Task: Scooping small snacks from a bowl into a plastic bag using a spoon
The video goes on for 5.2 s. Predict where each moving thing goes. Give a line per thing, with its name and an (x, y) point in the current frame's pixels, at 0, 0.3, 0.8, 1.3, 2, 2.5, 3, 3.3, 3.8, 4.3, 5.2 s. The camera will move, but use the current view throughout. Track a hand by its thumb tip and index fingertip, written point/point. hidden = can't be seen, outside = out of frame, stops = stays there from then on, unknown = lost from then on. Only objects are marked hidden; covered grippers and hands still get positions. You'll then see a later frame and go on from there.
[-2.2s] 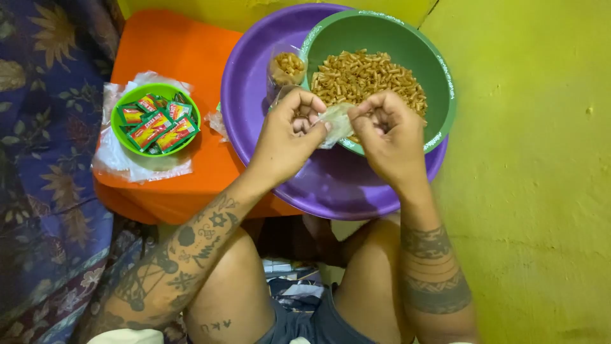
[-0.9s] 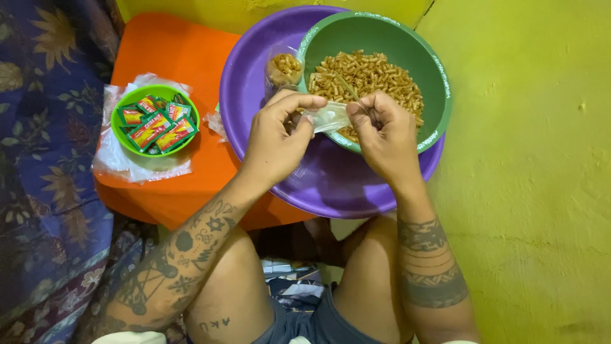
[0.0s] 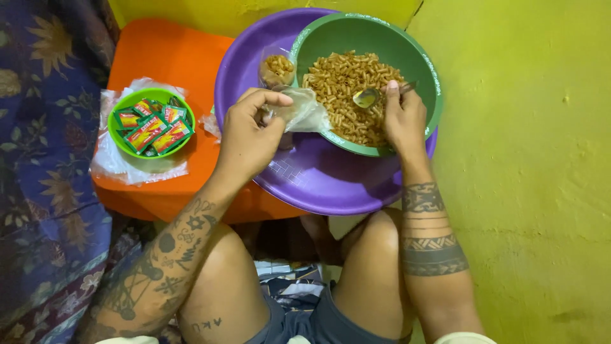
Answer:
small clear plastic bag: (304, 112) (304, 122) (296, 153) (307, 192) (316, 160) (320, 155) (316, 150) (313, 146) (312, 136) (309, 142) (308, 158)
metal spoon: (385, 93) (392, 95) (372, 107) (375, 105) (378, 98) (375, 106) (353, 123) (358, 121) (339, 122) (357, 123) (385, 100)
left hand: (276, 122)/(292, 105) (281, 118)/(288, 102) (279, 133)/(294, 138) (290, 163)/(301, 178) (312, 161)/(314, 150) (313, 156)/(313, 139) (317, 160)/(313, 135) (316, 159)/(311, 129) (321, 151)/(324, 111) (327, 167)/(310, 105) (303, 188)/(306, 173)
right hand: (394, 86)/(382, 94) (403, 88)/(397, 102) (372, 106)/(371, 113) (390, 94)/(379, 104) (395, 90)/(382, 93) (388, 92)/(377, 100) (360, 111)/(348, 127) (367, 109)/(354, 122) (325, 131)/(328, 134) (342, 129)/(334, 135) (399, 85)/(396, 103)

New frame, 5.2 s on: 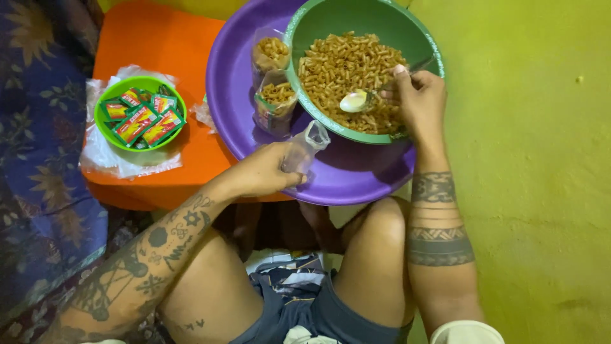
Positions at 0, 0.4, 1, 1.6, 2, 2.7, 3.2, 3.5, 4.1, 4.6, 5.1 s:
small clear plastic bag: (305, 149) (306, 143) (302, 142) (299, 140) (300, 137) (294, 135) (311, 138) (308, 138) (306, 139) (311, 143) (312, 140)
metal spoon: (386, 87) (368, 91) (381, 89) (376, 93) (364, 101) (316, 134) (335, 117) (329, 125) (322, 132) (325, 132) (331, 128)
left hand: (301, 179)/(304, 164) (306, 173)/(308, 155) (305, 170)/(303, 158) (299, 169)/(293, 152) (301, 169)/(292, 148) (316, 157)/(306, 135) (313, 160)/(310, 143) (312, 160)/(308, 148) (312, 161)/(309, 144) stops
right hand: (401, 70)/(398, 90) (369, 89)/(363, 90) (398, 79)/(387, 76) (392, 76)/(381, 73) (373, 88)/(364, 83) (309, 139)/(299, 142) (329, 114)/(326, 118) (315, 129)/(312, 134) (322, 138)/(321, 148) (318, 140)/(315, 141) (319, 141)/(323, 144)

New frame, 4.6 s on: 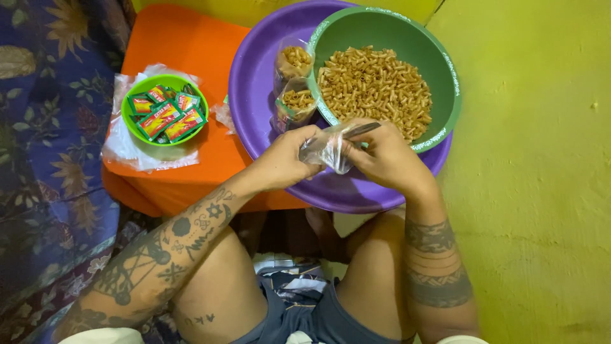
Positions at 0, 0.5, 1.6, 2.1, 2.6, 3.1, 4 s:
small clear plastic bag: (327, 147) (329, 144) (320, 130) (339, 131) (350, 144) (344, 158) (339, 172)
metal spoon: (344, 137) (350, 133) (359, 118) (438, 89) (422, 94) (382, 120) (376, 125)
left hand: (323, 168)/(328, 147) (327, 165)/(329, 146) (322, 157)/(318, 147) (323, 165)/(325, 154) (327, 181)/(329, 170) (320, 190)/(327, 182) (315, 212)/(320, 207)
right hand: (336, 144)/(332, 145) (337, 145)/(340, 149) (333, 146)/(348, 127) (404, 85)/(424, 88) (389, 96)/(410, 95) (359, 148)/(376, 124) (357, 170)/(376, 141)

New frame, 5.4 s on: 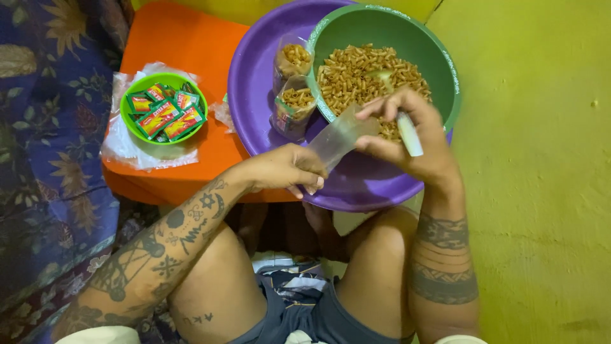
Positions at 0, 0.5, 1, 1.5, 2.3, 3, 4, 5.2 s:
small clear plastic bag: (334, 141) (318, 121) (329, 130) (328, 132) (323, 133) (329, 139) (324, 139) (315, 136)
metal spoon: (398, 110) (387, 96) (385, 98) (382, 105) (412, 94) (389, 105) (383, 106) (402, 85)
left hand: (320, 182)/(324, 178) (325, 168)/(333, 156) (323, 170)/(326, 159) (320, 173)/(328, 162) (310, 169)/(309, 160) (311, 170)/(309, 156) (301, 166)/(309, 150) (325, 174)/(337, 163)
right hand: (353, 144)/(386, 122) (405, 79)/(380, 87) (391, 99)/(389, 98) (387, 99)/(386, 105) (429, 80)/(418, 87) (390, 91)/(378, 102) (390, 94)/(375, 106) (410, 82)/(398, 75)

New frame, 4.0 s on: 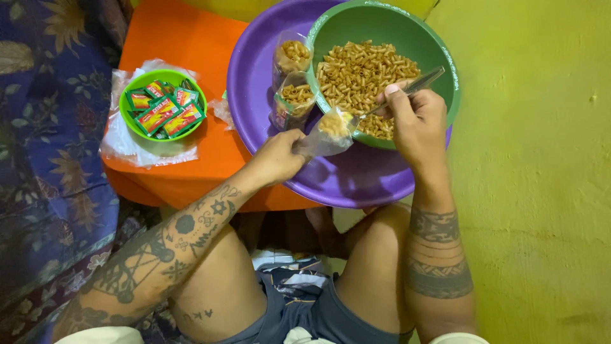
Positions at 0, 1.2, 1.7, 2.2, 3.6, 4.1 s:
small clear plastic bag: (325, 137) (315, 133) (318, 144) (326, 128) (315, 122) (325, 135)
metal spoon: (384, 103) (403, 82) (355, 109) (383, 98) (398, 95) (420, 92)
left hand: (302, 163)/(309, 148) (325, 172)/(337, 160) (329, 178)/(342, 165) (332, 167)/(336, 151) (306, 154)/(301, 152) (321, 156)/(319, 151)
right hand: (390, 90)/(375, 103) (410, 79)/(398, 71) (327, 129)/(340, 118) (348, 108)/(360, 99) (412, 84)/(398, 92) (439, 77)/(421, 88)

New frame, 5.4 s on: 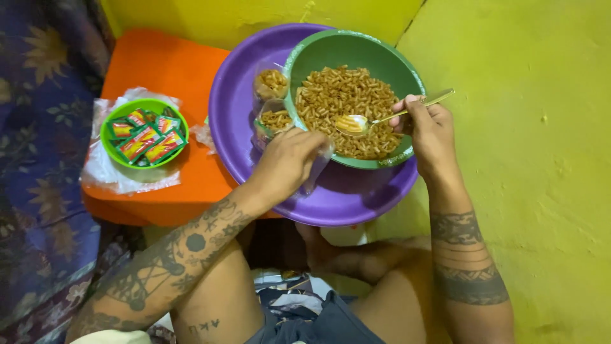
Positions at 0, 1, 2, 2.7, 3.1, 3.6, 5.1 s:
small clear plastic bag: (319, 164) (319, 159) (323, 165) (324, 162) (319, 147) (324, 145) (327, 152)
metal spoon: (395, 114) (381, 115) (396, 121) (371, 132) (337, 151) (364, 143) (365, 155)
left hand: (313, 151)/(327, 145) (315, 146)/(310, 160) (325, 139)/(317, 131) (312, 148)/(322, 140) (318, 150)/(331, 134) (341, 147)/(327, 103) (325, 176)/(328, 156)
right hand: (413, 98)/(396, 108) (397, 101)/(382, 109) (414, 107)/(397, 116) (378, 117)/(366, 131) (328, 152)/(323, 155) (346, 145)/(339, 147) (351, 155)/(344, 154)

